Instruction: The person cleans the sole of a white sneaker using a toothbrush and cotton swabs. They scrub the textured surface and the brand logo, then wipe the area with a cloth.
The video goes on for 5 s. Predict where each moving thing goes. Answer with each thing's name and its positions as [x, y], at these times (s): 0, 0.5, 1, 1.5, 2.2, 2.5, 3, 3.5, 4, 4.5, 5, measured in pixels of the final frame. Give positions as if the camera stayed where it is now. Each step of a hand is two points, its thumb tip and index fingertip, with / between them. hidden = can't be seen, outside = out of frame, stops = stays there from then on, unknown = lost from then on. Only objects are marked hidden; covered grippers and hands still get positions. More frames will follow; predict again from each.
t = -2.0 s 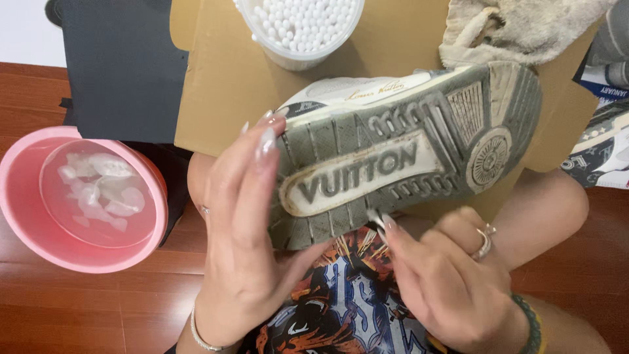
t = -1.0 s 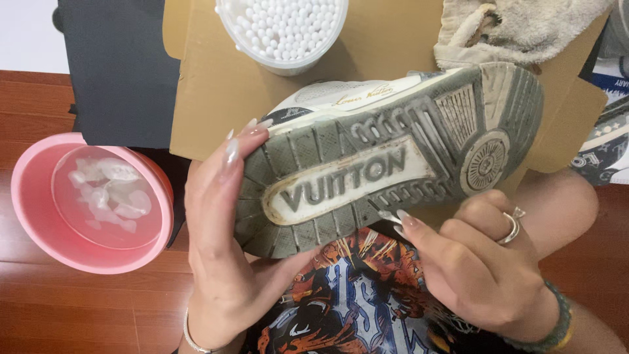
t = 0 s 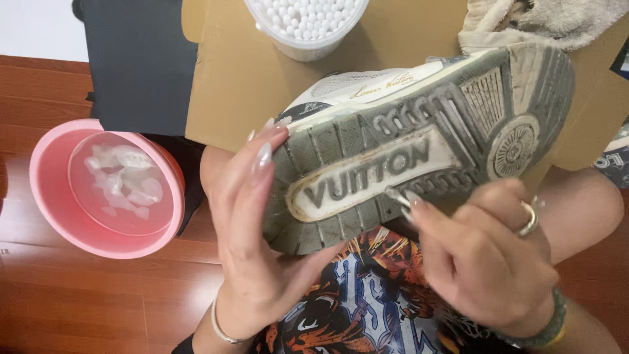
white sneaker with gray Vuitton sole: [413, 146] [417, 148] [414, 154] [416, 148] [418, 146] [428, 146] [420, 140] [422, 137] [422, 135] [419, 139] [418, 142]
cotton swab: [401, 199] [388, 247] [376, 224] [383, 236] [378, 247] [377, 242] [371, 243] [370, 238] [356, 226] [360, 219] [361, 217]
left hand: [362, 227]/[263, 162] [364, 228]/[279, 182] [365, 238]/[281, 186] [361, 232]/[282, 182] [364, 232]/[283, 179] [366, 231]/[286, 175] [368, 227]/[278, 164] [364, 229]/[279, 166] [364, 226]/[276, 166] stops
right hand: [427, 217]/[425, 211] [407, 254]/[409, 251] [394, 243]/[395, 236] [397, 239]/[400, 238] [390, 247]/[393, 244] [384, 241]/[387, 234] [388, 250]/[388, 241] [385, 250]/[385, 238] [383, 252]/[381, 237] [379, 242]/[374, 229] [383, 242]/[385, 235]

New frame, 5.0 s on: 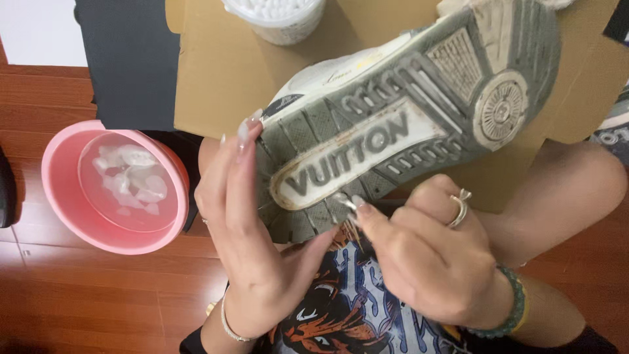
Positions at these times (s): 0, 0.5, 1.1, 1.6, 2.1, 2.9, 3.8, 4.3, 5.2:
white sneaker with gray Vuitton sole: [399, 120] [395, 128] [393, 124] [394, 123] [396, 126] [393, 126] [398, 128] [384, 129] [383, 136]
cotton swab: [348, 203] [333, 226] [338, 223] [338, 222] [341, 226] [327, 226] [356, 236] [346, 219] [343, 250]
left hand: [339, 212]/[243, 149] [339, 222]/[253, 158] [339, 221]/[252, 162] [339, 220]/[251, 160] [338, 225]/[253, 161] [339, 220]/[246, 160] [343, 219]/[247, 157] [349, 219]/[254, 158] [347, 225]/[235, 163]
right hand: [372, 227]/[371, 219] [363, 241]/[357, 234] [361, 245]/[358, 235] [367, 258]/[362, 240] [359, 259]/[353, 240] [357, 263]/[352, 241] [383, 253]/[377, 244] [358, 242]/[355, 232] [363, 257]/[362, 258]

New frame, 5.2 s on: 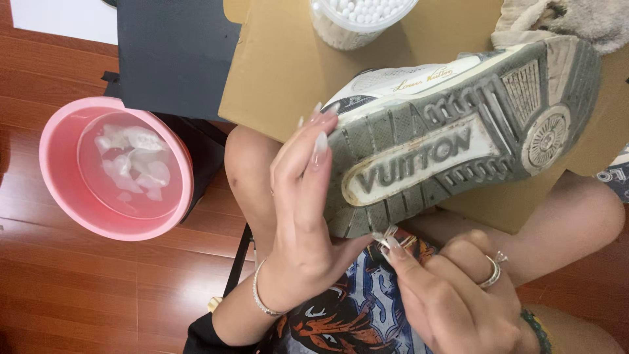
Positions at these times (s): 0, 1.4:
cotton swab: [385, 243] [433, 214]
left hand: [389, 220]/[328, 142] [375, 214]/[310, 138]
right hand: [403, 252]/[406, 251] [463, 223]/[476, 212]

